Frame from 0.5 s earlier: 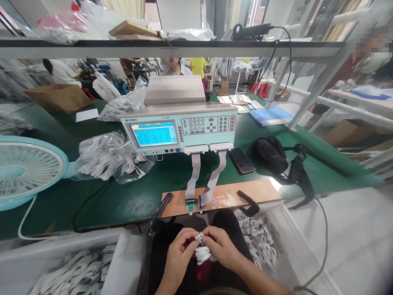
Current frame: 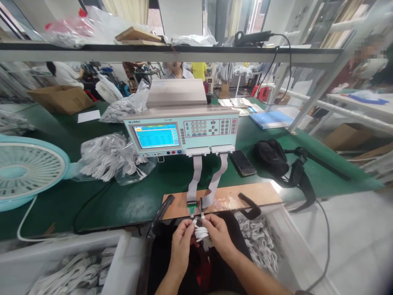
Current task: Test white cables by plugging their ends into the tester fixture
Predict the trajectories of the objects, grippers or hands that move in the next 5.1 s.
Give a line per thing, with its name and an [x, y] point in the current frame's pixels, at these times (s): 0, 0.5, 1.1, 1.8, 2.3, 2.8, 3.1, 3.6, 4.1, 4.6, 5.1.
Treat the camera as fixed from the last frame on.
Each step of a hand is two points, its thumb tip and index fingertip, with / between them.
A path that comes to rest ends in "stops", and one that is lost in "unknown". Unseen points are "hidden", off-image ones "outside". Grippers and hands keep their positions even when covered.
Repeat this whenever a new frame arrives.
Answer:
coiled white cable: [201, 233] [203, 238] [199, 236] [198, 236] [200, 236] [198, 237] [201, 235] [249, 230] hidden hidden hidden
coiled white cable: hidden hidden hidden hidden hidden hidden [193, 255] [197, 269] [203, 270] [202, 253] [204, 239]
coiled white cable: hidden hidden hidden hidden hidden hidden [186, 263] [182, 276] outside [189, 281] [187, 277]
left hand: [195, 224]/[196, 227] [193, 223]/[195, 234] [193, 221]/[199, 224] outside unknown
right hand: [203, 218]/[201, 225] [201, 217]/[201, 223] [201, 217]/[198, 220] [199, 221]/[198, 219] [199, 219]/[199, 217] [201, 218]/[199, 223] [201, 219]/[202, 227] [245, 238]/[243, 234] [214, 262]/[208, 263] [205, 234]/[205, 241] [203, 220]/[205, 226]

